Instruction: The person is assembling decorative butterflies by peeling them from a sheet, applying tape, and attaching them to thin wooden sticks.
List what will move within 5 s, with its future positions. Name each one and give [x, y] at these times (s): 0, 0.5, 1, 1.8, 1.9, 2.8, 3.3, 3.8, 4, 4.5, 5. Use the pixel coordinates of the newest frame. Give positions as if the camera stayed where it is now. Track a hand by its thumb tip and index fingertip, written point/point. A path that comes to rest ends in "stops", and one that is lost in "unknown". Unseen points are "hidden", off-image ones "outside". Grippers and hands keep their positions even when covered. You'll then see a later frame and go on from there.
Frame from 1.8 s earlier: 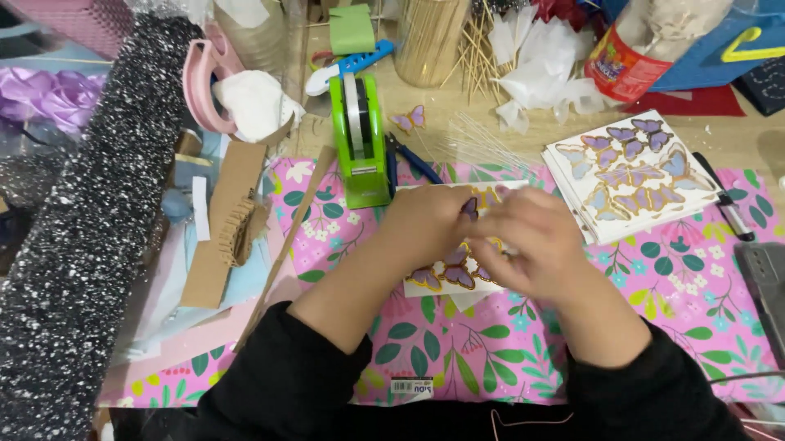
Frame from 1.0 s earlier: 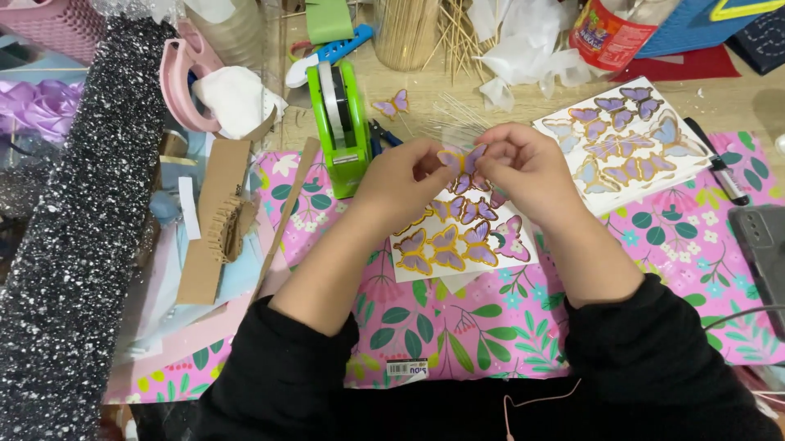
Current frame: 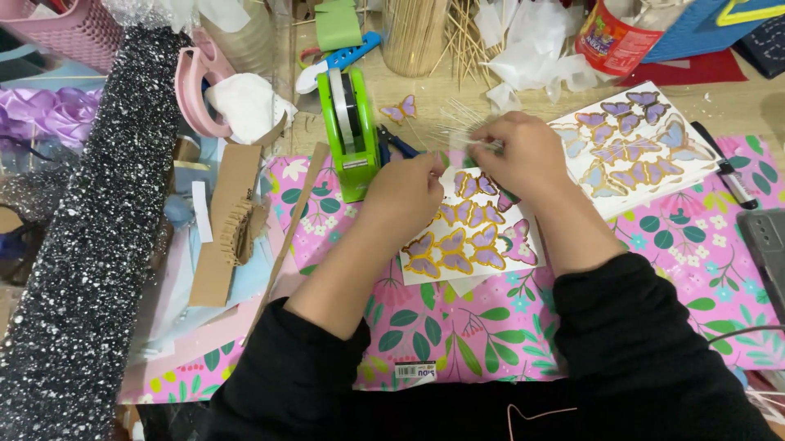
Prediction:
purple paper butterfly with gold edges and white back: [443, 165] [453, 177] [450, 145] [449, 147] [449, 147] [454, 189] [478, 150] [470, 155] [468, 157] [465, 156] [471, 155]
thin white stick: [472, 142] [492, 135] [473, 168] [468, 167] [467, 167] [464, 188] hidden hidden hidden hidden hidden
left hand: [436, 180]/[441, 174] [441, 183]/[444, 177] [437, 158]/[445, 147] [439, 161]/[444, 150] [438, 162]/[445, 151] [461, 199]/[453, 126] [465, 167]/[459, 146] [469, 171]/[464, 169] [471, 172]/[464, 169] [470, 177]/[459, 177] [470, 178]/[463, 176]
right hand: [478, 147]/[476, 137] [488, 135]/[492, 137] [490, 162]/[483, 157] [485, 164]/[480, 159] [484, 166]/[480, 161] [471, 188]/[467, 182] [496, 148]/[482, 150] [486, 156]/[476, 157] [483, 156]/[474, 157] [479, 155]/[473, 155] [478, 172]/[470, 159]

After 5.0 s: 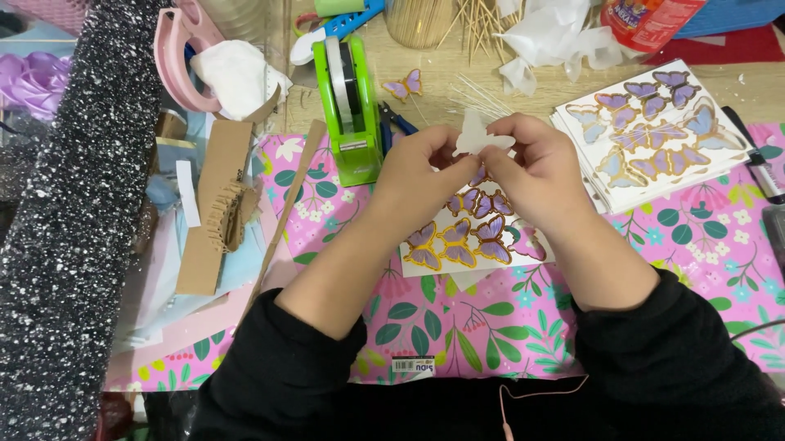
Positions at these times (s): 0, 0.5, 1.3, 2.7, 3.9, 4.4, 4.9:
purple paper butterfly with gold edges and white back: [480, 138] [480, 138] [483, 137] [482, 140] [477, 142] [477, 142] [377, 78]
left hand: [477, 164]/[469, 161] [475, 162]/[470, 158] [474, 159]/[471, 158] [477, 166]/[474, 166] [470, 166]/[460, 171] [469, 166]/[462, 171] [367, 103]/[353, 125]
right hand: [486, 157]/[478, 142] [490, 158]/[482, 146] [497, 147]/[487, 143] [498, 148]/[490, 153] [492, 153]/[488, 152] [489, 150]/[485, 158] [478, 153]/[461, 161]

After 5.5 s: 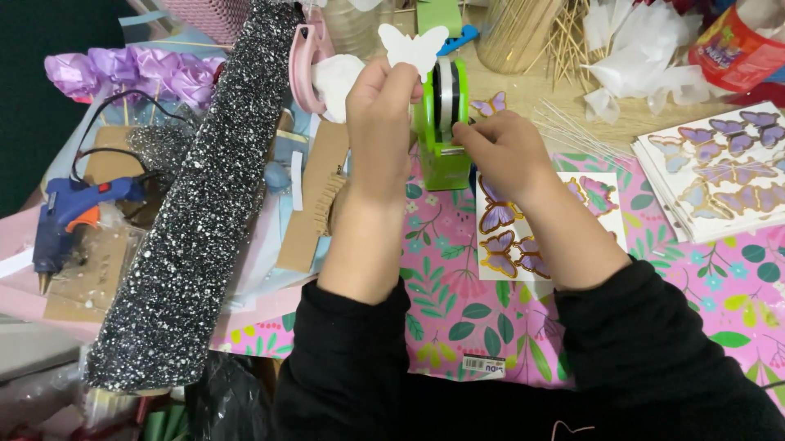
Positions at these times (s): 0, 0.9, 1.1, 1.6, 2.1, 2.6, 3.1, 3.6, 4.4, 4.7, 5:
right hand: [460, 125]/[479, 156] [457, 137]/[457, 154] [458, 141]/[456, 154] [464, 151]/[463, 152] [467, 158]/[463, 163] [462, 167]/[467, 193] [458, 167]/[455, 176] [458, 163]/[463, 190] [457, 161]/[475, 190] stops

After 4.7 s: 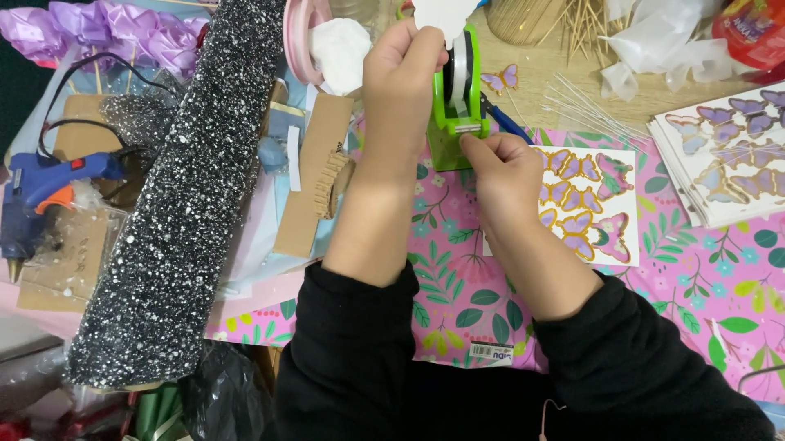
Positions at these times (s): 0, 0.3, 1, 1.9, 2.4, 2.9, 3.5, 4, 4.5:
purple paper butterfly with gold edges and white back: [443, 15] [443, 15] [448, 14] [526, 46] [564, 89] [568, 91] [572, 90] [574, 91] [578, 94]
small piece of clear tape: [466, 134] [466, 135] [466, 135] [577, 105] [567, 107] [565, 108] [570, 105] [567, 105] hidden
left hand: [436, 41]/[430, 67] [436, 39]/[432, 64] [440, 42]/[433, 68] [504, 69]/[502, 88] [538, 107]/[525, 118] [545, 110]/[533, 117] [546, 110]/[538, 115] [547, 109]/[539, 115] [553, 106]/[548, 112]
right hand: [467, 140]/[486, 169] [468, 140]/[482, 168] [467, 142]/[477, 163] [590, 104]/[591, 102] [584, 98]/[584, 107] [582, 95]/[582, 105] [584, 88]/[585, 102] [583, 94]/[583, 103] [584, 98]/[583, 102]

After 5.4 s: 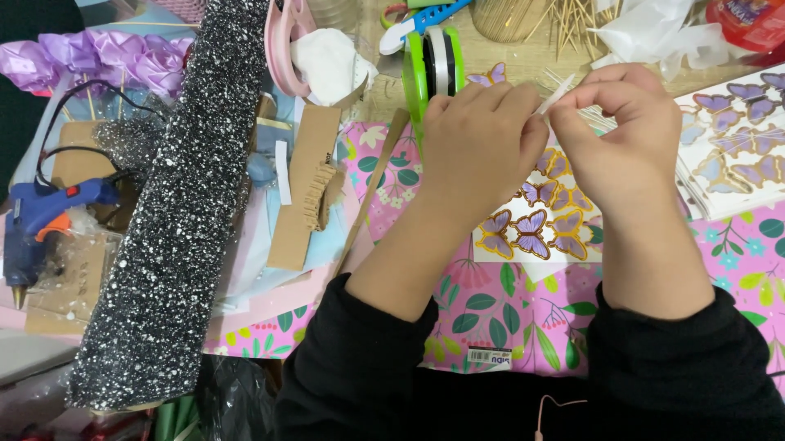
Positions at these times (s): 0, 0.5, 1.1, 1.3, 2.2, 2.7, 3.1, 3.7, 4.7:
purple paper butterfly with gold edges and white back: [554, 97] [554, 93] [542, 109] [538, 114] [566, 104] [563, 100] [561, 99] [563, 96] [566, 88]
left hand: [528, 113]/[522, 121] [528, 113]/[527, 123] [519, 131]/[509, 143] [517, 137]/[515, 151] [534, 134]/[538, 146] [538, 133]/[533, 154] [540, 130]/[532, 157] [537, 128]/[535, 147] [552, 123]/[560, 148]
right hand: [564, 105]/[557, 109] [557, 106]/[556, 109] [540, 109]/[539, 112] [545, 115]/[536, 121] [585, 95]/[564, 109] [568, 102]/[561, 117] [561, 101]/[562, 123] [568, 100]/[553, 120] [623, 69]/[567, 72]

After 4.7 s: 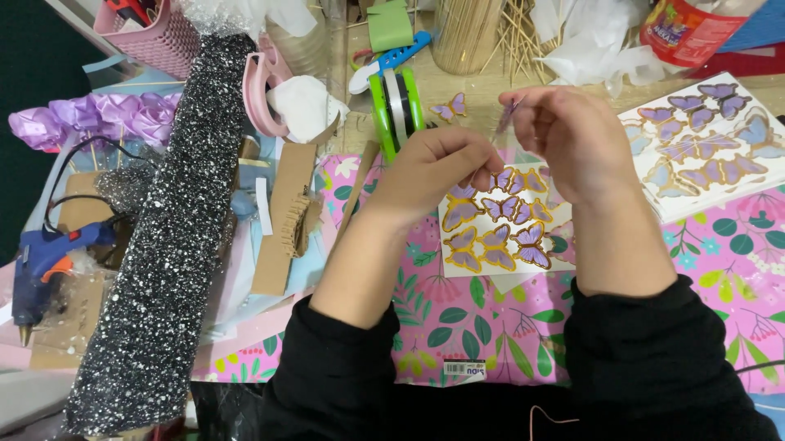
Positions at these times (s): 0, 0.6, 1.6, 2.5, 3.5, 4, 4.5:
purple paper butterfly with gold edges and white back: [507, 116] [519, 106] [443, 106] [422, 100] [413, 95] [414, 96] [429, 101]
thin white stick: [493, 140] [494, 146] [461, 152] [449, 153] [447, 155] [449, 157] [467, 142]
left hand: [488, 149]/[499, 170] [472, 121]/[488, 110] [440, 106]/[440, 105] [418, 100]/[420, 98] [408, 98]/[413, 99] [410, 98]/[414, 100] [414, 107]/[417, 95]
right hand: [551, 97]/[506, 102] [528, 109]/[525, 109] [467, 174]/[465, 171] [478, 192]/[470, 191] [485, 203]/[473, 206] [491, 201]/[475, 200] [541, 163]/[530, 165]

